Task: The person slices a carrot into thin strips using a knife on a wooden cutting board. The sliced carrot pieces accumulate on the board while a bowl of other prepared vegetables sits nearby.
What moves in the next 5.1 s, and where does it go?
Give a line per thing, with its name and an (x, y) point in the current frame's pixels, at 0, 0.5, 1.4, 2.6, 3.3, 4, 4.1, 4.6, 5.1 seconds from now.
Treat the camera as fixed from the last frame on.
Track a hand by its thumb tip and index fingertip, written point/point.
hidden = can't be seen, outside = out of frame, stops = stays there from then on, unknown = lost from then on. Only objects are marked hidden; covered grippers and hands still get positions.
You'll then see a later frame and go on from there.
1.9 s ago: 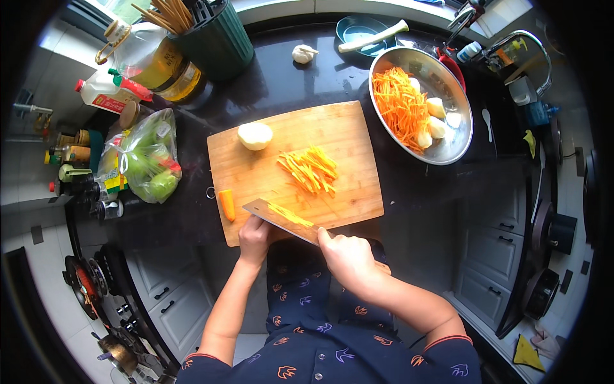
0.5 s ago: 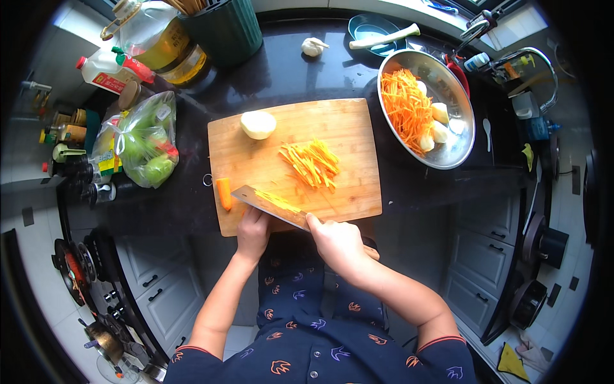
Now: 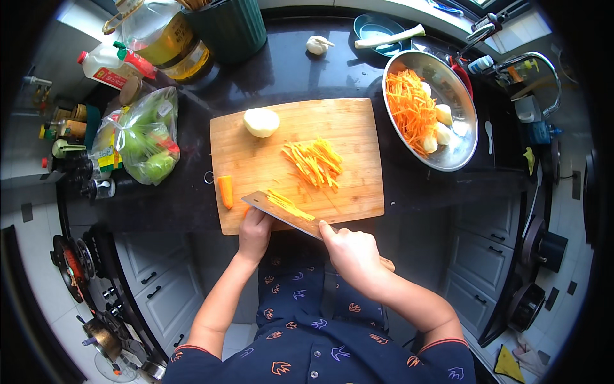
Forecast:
steel cleaver with wooden handle: (286, 216) (276, 207) (277, 210) stops
left hand: (276, 221)/(274, 207) (268, 216)/(274, 207) stops
right hand: (335, 242)/(327, 224) (324, 232)/(317, 217) (327, 235)/(320, 222) (326, 234)/(321, 223) (323, 232)/(315, 219) (324, 232)/(315, 220) (328, 237)/(322, 226) (326, 231)/(320, 221) (323, 231)/(317, 222)

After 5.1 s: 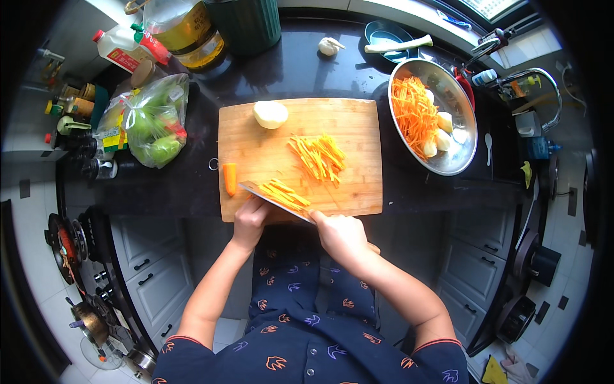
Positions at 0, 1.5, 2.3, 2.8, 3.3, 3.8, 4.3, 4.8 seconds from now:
left hand: (266, 207)/(272, 201) (265, 209)/(271, 201) (260, 209)/(266, 205) (262, 208)/(268, 202) (263, 210)/(269, 202) (263, 211)/(268, 204) (262, 211)/(269, 203) (250, 216)/(251, 207)
right hand: (322, 225)/(317, 216) (321, 225)/(318, 218) (314, 225)/(313, 220) (314, 225)/(311, 219) (315, 226)/(315, 220) (312, 222)/(312, 218) (306, 218)/(308, 214) (311, 224)/(314, 220)

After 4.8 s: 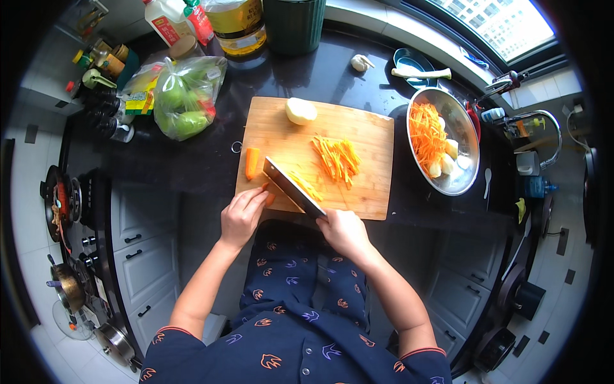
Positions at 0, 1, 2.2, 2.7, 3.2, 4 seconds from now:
steel cleaver with wooden handle: (296, 191) (323, 177) (311, 187) (311, 186) (302, 197) (298, 194)
stack of carrot slices: (270, 195) (286, 187) (290, 185) (291, 185) hidden hidden
small bunch of thin carrot strips: (305, 185) (326, 161) (320, 169) stops
left hand: (263, 203)/(266, 193) (287, 193)/(285, 183) (281, 192)/(291, 187) (284, 194)/(291, 187) (279, 194)/(286, 190) (279, 192)/(283, 189)
right hand: (320, 220)/(323, 217) (339, 212)/(343, 213) (334, 219)/(336, 221) (334, 219)/(336, 220) (336, 231)/(334, 216) (332, 229)/(331, 217)

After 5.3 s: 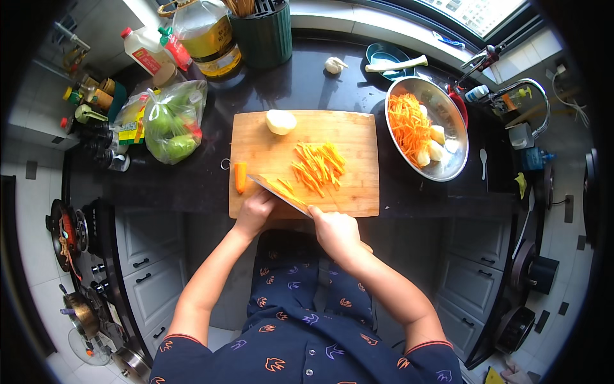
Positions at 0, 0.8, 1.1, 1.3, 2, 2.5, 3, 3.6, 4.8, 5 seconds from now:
right hand: (320, 222)/(316, 212) (325, 223)/(322, 218) (320, 216)/(318, 214) (324, 223)/(322, 220) (324, 226)/(322, 222) (323, 220)/(321, 218) (319, 222)/(318, 218) (321, 226)/(319, 221) (323, 233)/(322, 229) (318, 225)/(317, 221)

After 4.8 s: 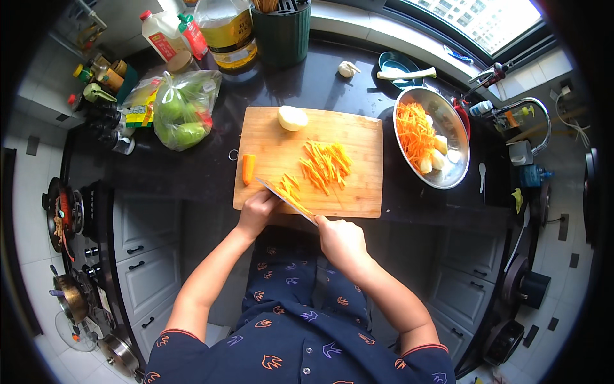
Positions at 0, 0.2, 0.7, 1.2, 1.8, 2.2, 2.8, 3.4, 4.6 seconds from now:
right hand: (326, 231)/(325, 227) (321, 223)/(320, 219) (319, 226)/(319, 222) (321, 225)/(320, 221) (323, 225)/(320, 222) (326, 230)/(324, 226) (325, 227)/(321, 223) (319, 225)/(316, 221) (314, 223)/(317, 222)

